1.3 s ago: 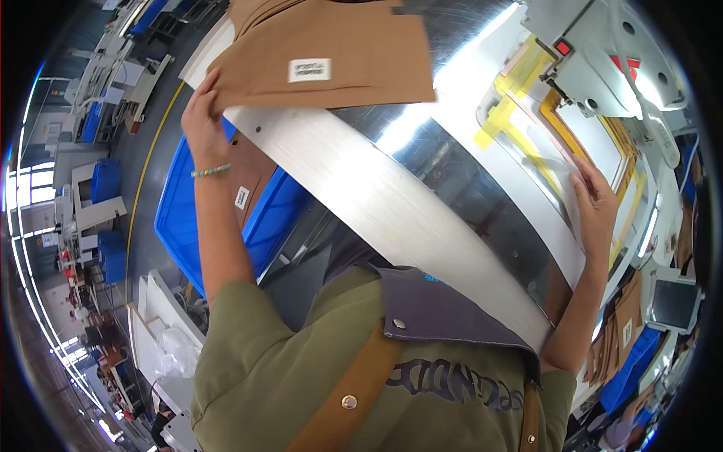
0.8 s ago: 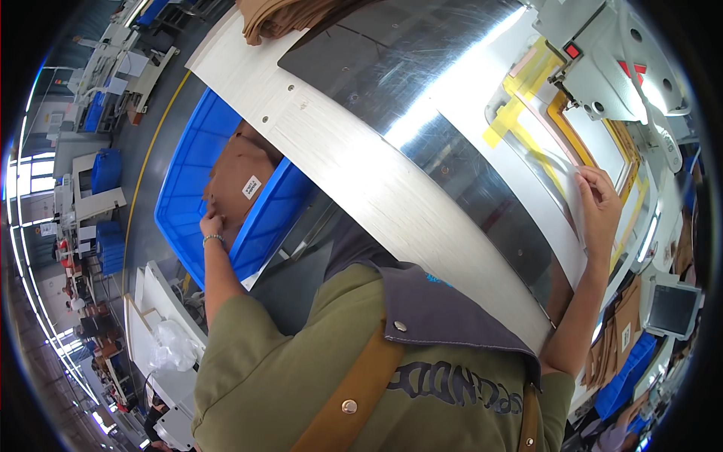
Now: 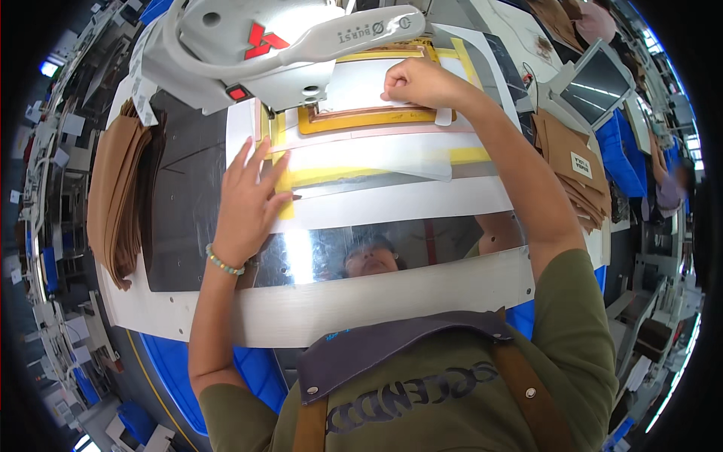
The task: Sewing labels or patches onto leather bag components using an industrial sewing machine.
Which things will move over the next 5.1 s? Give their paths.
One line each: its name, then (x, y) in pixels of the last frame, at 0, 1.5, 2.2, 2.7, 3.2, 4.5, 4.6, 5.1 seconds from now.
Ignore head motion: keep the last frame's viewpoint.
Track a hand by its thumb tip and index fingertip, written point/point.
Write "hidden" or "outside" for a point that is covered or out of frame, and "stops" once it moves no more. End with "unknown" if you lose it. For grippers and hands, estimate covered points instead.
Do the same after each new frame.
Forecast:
translucent white plastic strip: (395, 102) (345, 103) (398, 94) (401, 93) hidden hidden hidden hidden
left hand: (284, 191)/(280, 154) (317, 168)/(300, 130) (315, 164)/(301, 126) (315, 163)/(299, 128) (268, 156)/(250, 122) (251, 206)/(256, 183) (240, 215)/(242, 189) (175, 231)/(175, 219)
right hand: (382, 99)/(394, 101) (344, 107)/(355, 103) (421, 98)/(423, 96) (426, 93)/(421, 97) (449, 91)/(437, 88) (352, 180)/(340, 173) (328, 185)/(318, 176) (315, 170)/(316, 167)

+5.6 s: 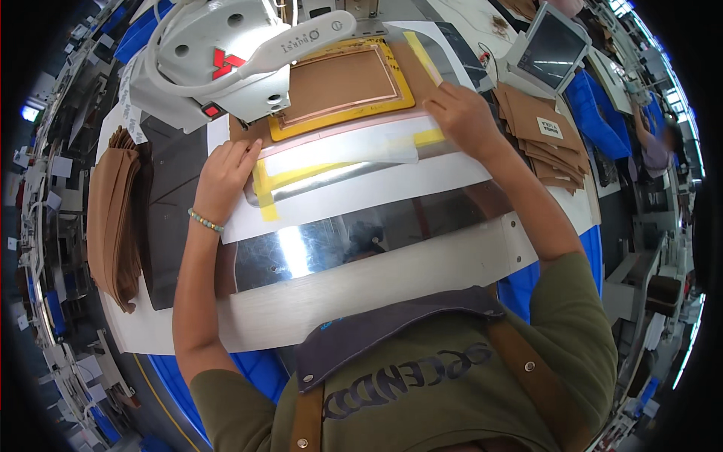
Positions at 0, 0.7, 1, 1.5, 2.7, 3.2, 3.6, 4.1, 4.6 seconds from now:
brown leather bag panel: (333, 88) (351, 87) (342, 88) (332, 90) (428, 68) stops
brown pocket patch with white label: (540, 122) (540, 122) (540, 122) (540, 122) (533, 117) (323, 91) (312, 97) (328, 89) (331, 83)
left hand: (243, 165)/(255, 142) (253, 178)/(247, 144) (258, 179)/(257, 145) (260, 176)/(249, 144) (242, 185)/(240, 151) (253, 148)/(253, 124) (271, 128)/(281, 110) (217, 112)/(220, 101) (267, 109)/(276, 90)
right hand: (432, 115)/(432, 113) (431, 133)/(433, 103) (436, 130)/(437, 101) (440, 131)/(434, 104) (543, 111)/(545, 113) (338, 73)/(328, 73) (325, 96)/(308, 94) (309, 124)/(283, 129) (308, 124)/(282, 130)

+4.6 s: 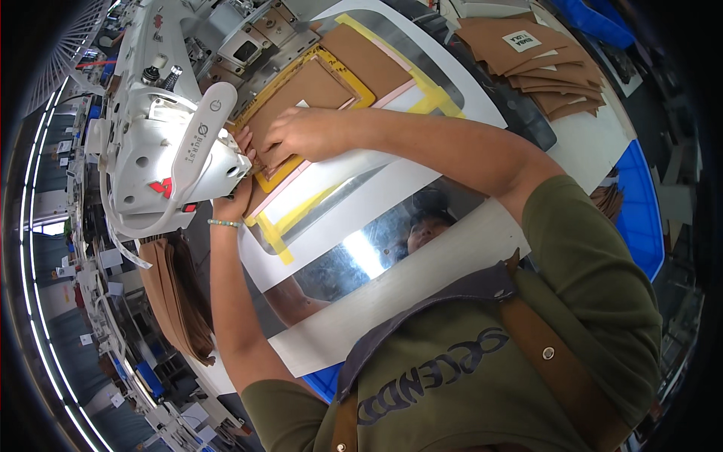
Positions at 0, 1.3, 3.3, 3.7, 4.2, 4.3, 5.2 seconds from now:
brown pocket patch with white label: (296, 104) (307, 103) (338, 147) (337, 149) (349, 140) (356, 138) (335, 151)
left hand: (253, 155)/(252, 134) (242, 163)/(241, 152) (334, 163)/(331, 134) (335, 158)/(330, 133) (361, 149)/(348, 118) (361, 149)/(346, 116) (335, 178)/(319, 147)
right hand: (293, 153)/(273, 170) (283, 142)/(270, 143) (343, 74)/(338, 70) (334, 98)/(348, 93) (346, 94)/(356, 90) (349, 90)/(354, 84) (379, 110)/(357, 103)

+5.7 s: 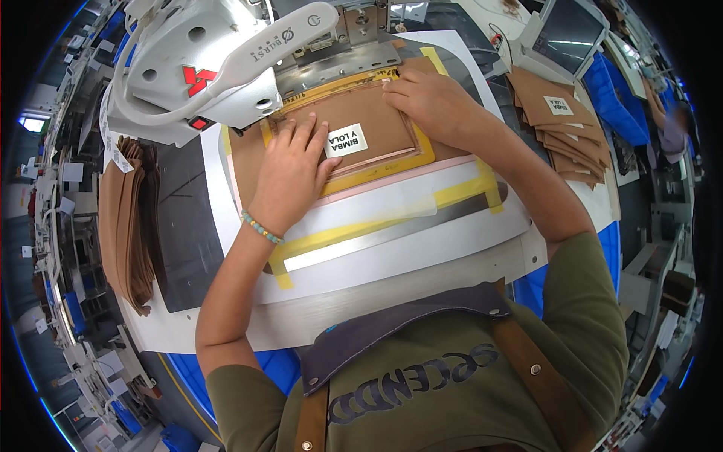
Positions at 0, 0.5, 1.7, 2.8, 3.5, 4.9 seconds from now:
brown pocket patch with white label: (347, 133) (342, 135) (240, 170) (242, 169) (231, 155) (241, 131)
left hand: (333, 159)/(324, 123) (336, 158)/(327, 126) (296, 161)/(291, 135) (281, 205)/(291, 174) (277, 190)/(292, 167) (176, 167)/(172, 152)
right hand: (406, 107)/(389, 97) (387, 111)/(371, 105) (317, 140)/(306, 132) (323, 193)/(317, 187) (327, 173)/(303, 163) (283, 372)/(305, 380)

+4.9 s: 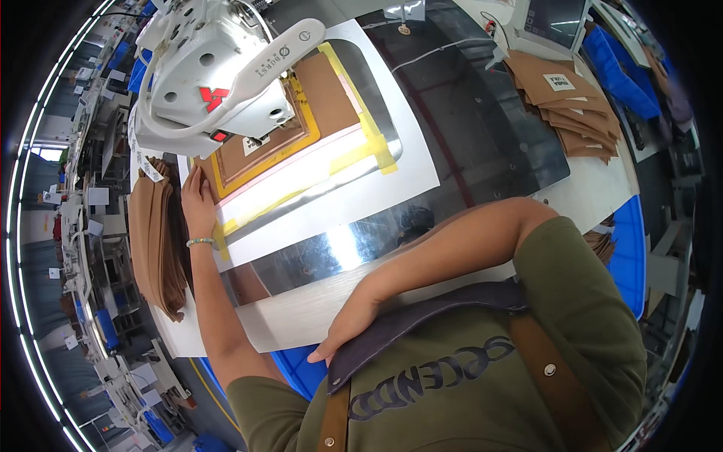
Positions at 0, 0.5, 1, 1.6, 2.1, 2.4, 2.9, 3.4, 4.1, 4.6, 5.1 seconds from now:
brown leather bag panel: (322, 99) (322, 99) (349, 90) (247, 181) (234, 341) (283, 368) (223, 392) (223, 392) hidden hidden hidden
brown pocket patch with white label: (258, 141) (258, 141) (258, 141) (260, 171) (241, 358) (289, 368) hidden hidden hidden hidden hidden
left hand: (202, 180)/(198, 168) (215, 175)/(208, 163) (256, 141)/(249, 135) (203, 231)/(204, 216) (260, 396)/(243, 388) (301, 399)/(293, 394) (215, 409)/(185, 418) outside outside unknown
right hand: (313, 366)/(336, 376) (410, 245)/(378, 262) (420, 219)/(405, 218) (429, 213)/(418, 211) (433, 209)/(420, 215) (433, 209)/(418, 215) (427, 218)/(419, 220) (483, 243)/(471, 239) (513, 242)/(495, 226) (482, 93)/(474, 82) (419, 125)/(414, 113)

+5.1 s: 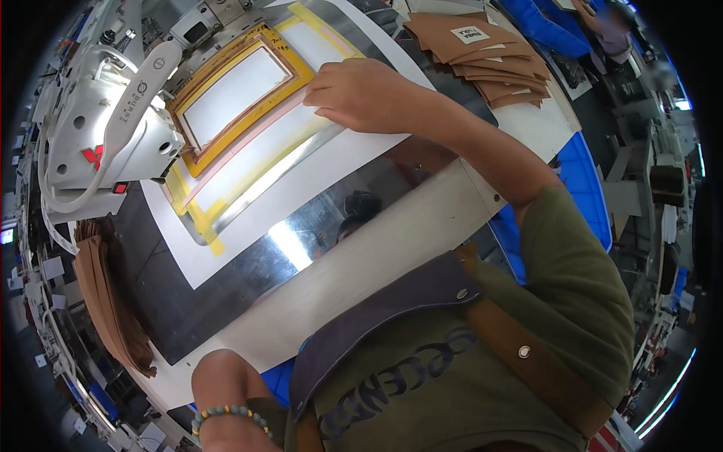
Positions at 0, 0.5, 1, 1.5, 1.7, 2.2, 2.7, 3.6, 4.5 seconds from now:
translucent white plastic strip: (271, 147) (275, 145) (283, 141) (271, 160) (301, 73) (231, 130) (255, 94) (267, 97) hidden
right hand: (321, 115)/(313, 103) (308, 115)/(298, 113) (321, 115)/(310, 109) (272, 154)/(264, 146) (241, 86)/(242, 85) (225, 131)/(221, 129) (252, 78)/(252, 77) (296, 73)/(295, 75) (448, 279)/(440, 266)

